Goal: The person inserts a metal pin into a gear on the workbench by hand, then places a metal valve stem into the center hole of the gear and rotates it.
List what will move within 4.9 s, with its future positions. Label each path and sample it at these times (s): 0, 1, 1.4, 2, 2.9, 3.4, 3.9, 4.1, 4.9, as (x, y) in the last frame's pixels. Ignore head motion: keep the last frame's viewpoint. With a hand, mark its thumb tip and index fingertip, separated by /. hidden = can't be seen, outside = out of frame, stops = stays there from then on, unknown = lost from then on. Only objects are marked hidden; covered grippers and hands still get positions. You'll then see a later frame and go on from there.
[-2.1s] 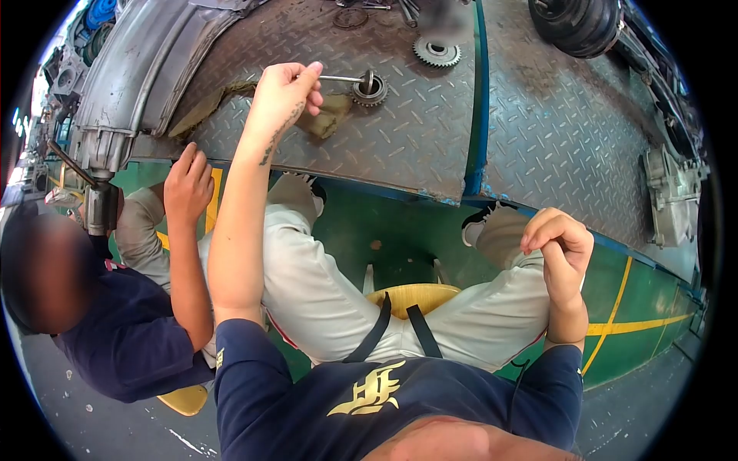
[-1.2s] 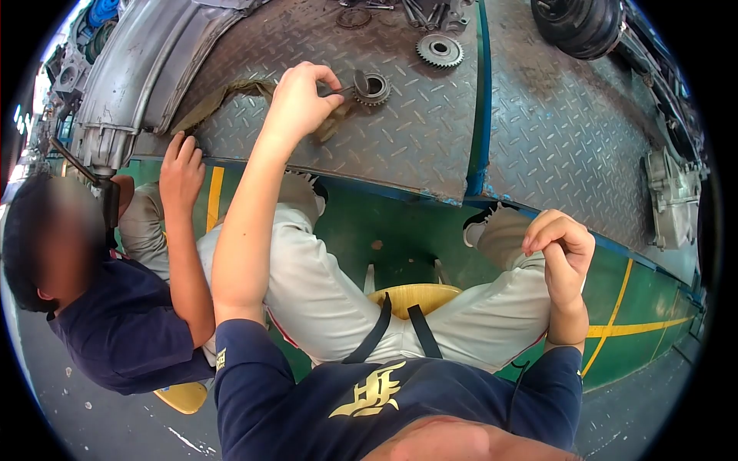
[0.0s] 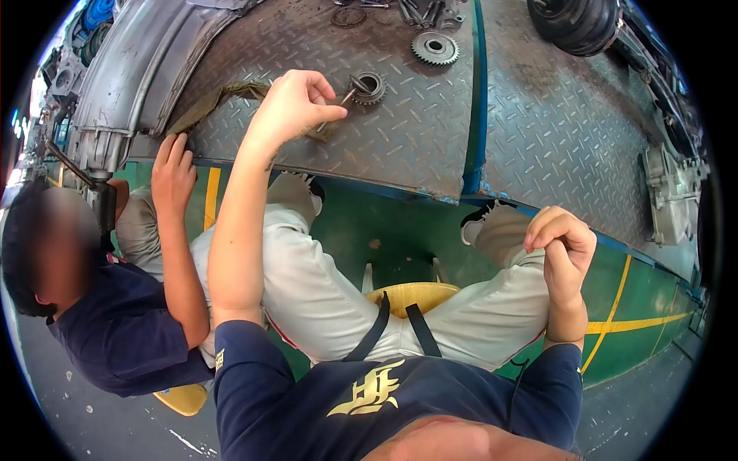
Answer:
metal engine valve: (347, 98) (344, 79) (337, 78) (340, 77) (337, 76) (340, 79) (343, 77) (334, 59) hidden
left hand: (340, 108)/(327, 102) (332, 79)/(330, 82) (330, 83)/(326, 69) (326, 74)/(322, 74) (322, 75)/(319, 73) (323, 76)/(320, 77) (330, 76)/(326, 82) (324, 68)/(323, 84) (267, 28)/(258, 23)

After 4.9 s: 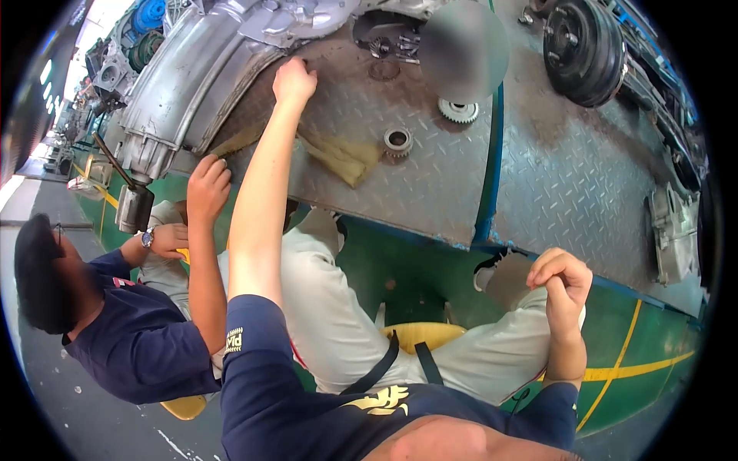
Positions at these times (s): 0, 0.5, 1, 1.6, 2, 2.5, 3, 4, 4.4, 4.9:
metal engine valve: hidden hidden (310, 92) (337, 101) (361, 109) (400, 126) (398, 127) (399, 131) (398, 129) (396, 136)
left hand: (311, 72)/(303, 65) (286, 84)/(269, 83) (297, 77)/(293, 76) (396, 115)/(394, 114) (408, 123)/(409, 116) (379, 124)/(385, 127) (481, 299)/(479, 292) (478, 292)/(474, 289) (477, 297)/(472, 293) (472, 294)/(467, 289)
right hand: (547, 278)/(539, 281) (544, 272)/(536, 275) (540, 272)/(531, 278) (511, 238)/(500, 242) (437, 135)/(424, 106) (411, 110)/(408, 101) (404, 112)/(407, 104) (399, 114)/(417, 109) (414, 113)/(424, 106) (402, 123)/(403, 117)

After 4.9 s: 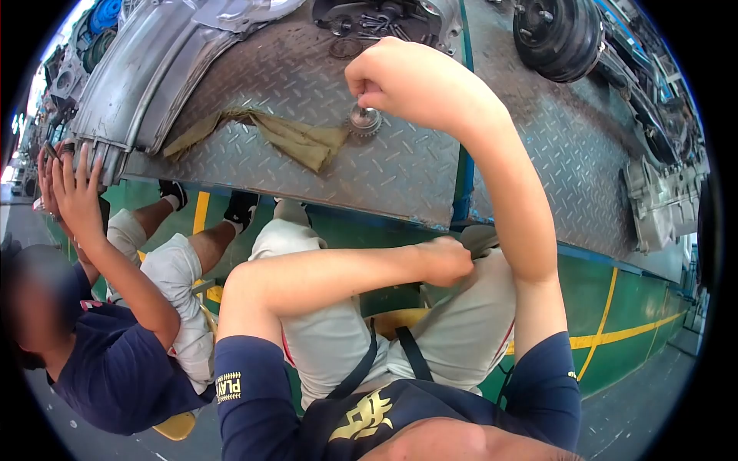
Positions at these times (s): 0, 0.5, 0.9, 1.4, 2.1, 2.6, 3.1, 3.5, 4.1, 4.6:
metal engine valve: (363, 111) (357, 97) (372, 95) (364, 106) (358, 114) (360, 96) (365, 106) (356, 118) (365, 97) (368, 107)
left hand: (453, 276)/(447, 271) (449, 270)/(444, 265) (451, 270)/(445, 265) (444, 272)/(441, 266) stops
right hand: (370, 96)/(371, 90) (349, 73)/(350, 66) (386, 65)/(389, 63) (390, 91)/(385, 87) (325, 89)/(329, 81) (350, 69)/(358, 71) (379, 94)/(386, 89) (333, 106)/(342, 100) (362, 71)/(372, 73) (394, 89)/(399, 87)

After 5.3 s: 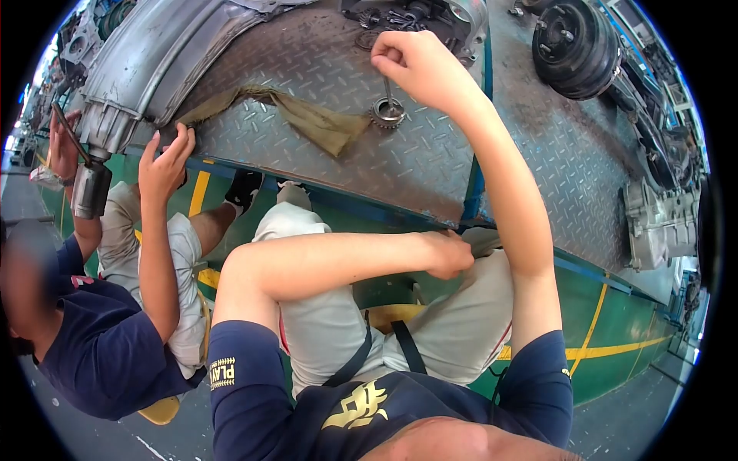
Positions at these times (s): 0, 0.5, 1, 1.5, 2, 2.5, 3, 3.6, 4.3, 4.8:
metal engine valve: (387, 91) (402, 95) (379, 101) (389, 89) (406, 93) (382, 112) (386, 91) (400, 99) (386, 94) (400, 94)
right hand: (378, 60)/(383, 57) (428, 81)/(435, 76) (387, 96)/(382, 92) (381, 58)/(388, 52) (433, 83)/(441, 80) (393, 111)/(396, 104) (369, 63)/(375, 59) (422, 93)/(432, 86) (369, 71)/(370, 63) (420, 76)/(433, 77)

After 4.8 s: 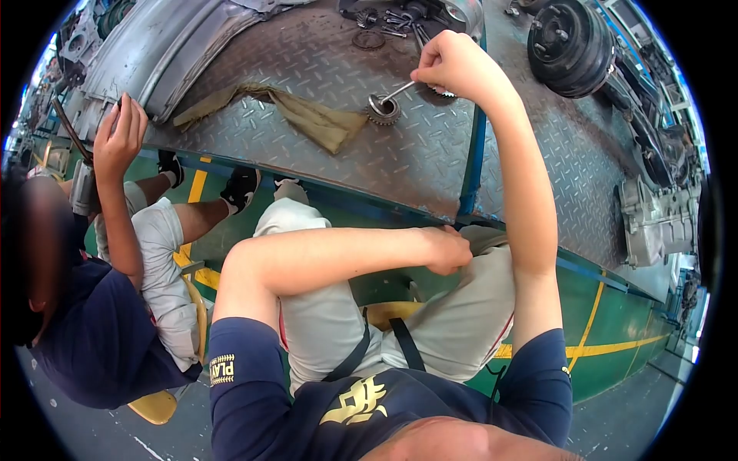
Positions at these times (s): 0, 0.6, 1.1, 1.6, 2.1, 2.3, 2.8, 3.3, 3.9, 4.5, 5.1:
metal engine valve: (397, 91) (378, 107) (389, 85) (389, 99) (383, 93) (391, 87) (396, 101) (385, 92) (393, 95) (391, 83) (380, 101)
left hand: (451, 266)/(448, 261) (449, 266)/(443, 262) (449, 266)/(446, 261) (451, 267)/(448, 260) (448, 265)/(443, 261) (449, 266)/(446, 262) (450, 266)/(444, 260) (449, 266)/(444, 261) (450, 266)/(446, 260) (448, 267)/(443, 260) (469, 266)/(481, 257)
right hand: (416, 74)/(429, 75) (369, 91)/(373, 86) (388, 61)/(402, 64) (405, 97)/(411, 93) (369, 70)/(370, 65) (399, 63)/(401, 60) (428, 95)/(423, 92) (384, 71)/(382, 69) (416, 89)/(419, 79) (389, 56)/(398, 54) (382, 91)/(387, 87)

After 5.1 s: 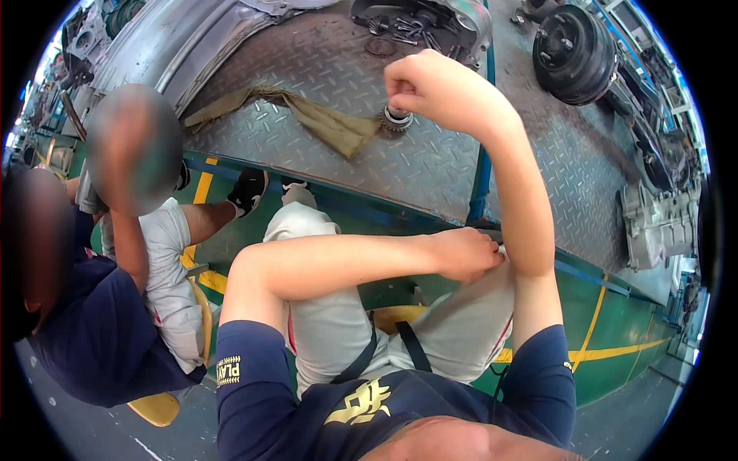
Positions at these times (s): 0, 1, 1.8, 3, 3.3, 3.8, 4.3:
metal engine valve: (397, 108) (405, 101) (396, 94) (395, 107) (399, 94) (409, 100) (415, 101)
left hand: (477, 270)/(489, 260) (492, 300)/(522, 277) (494, 273)/(503, 263) (492, 271)/(496, 264) (491, 269)/(494, 263) (345, 278)/(357, 256) (164, 136)/(168, 117)
right hand: (399, 99)/(404, 94) (430, 100)/(434, 91) (381, 71)/(389, 65) (388, 91)/(389, 86) (393, 69)/(398, 64) (414, 80)/(424, 73) (429, 90)/(431, 81)

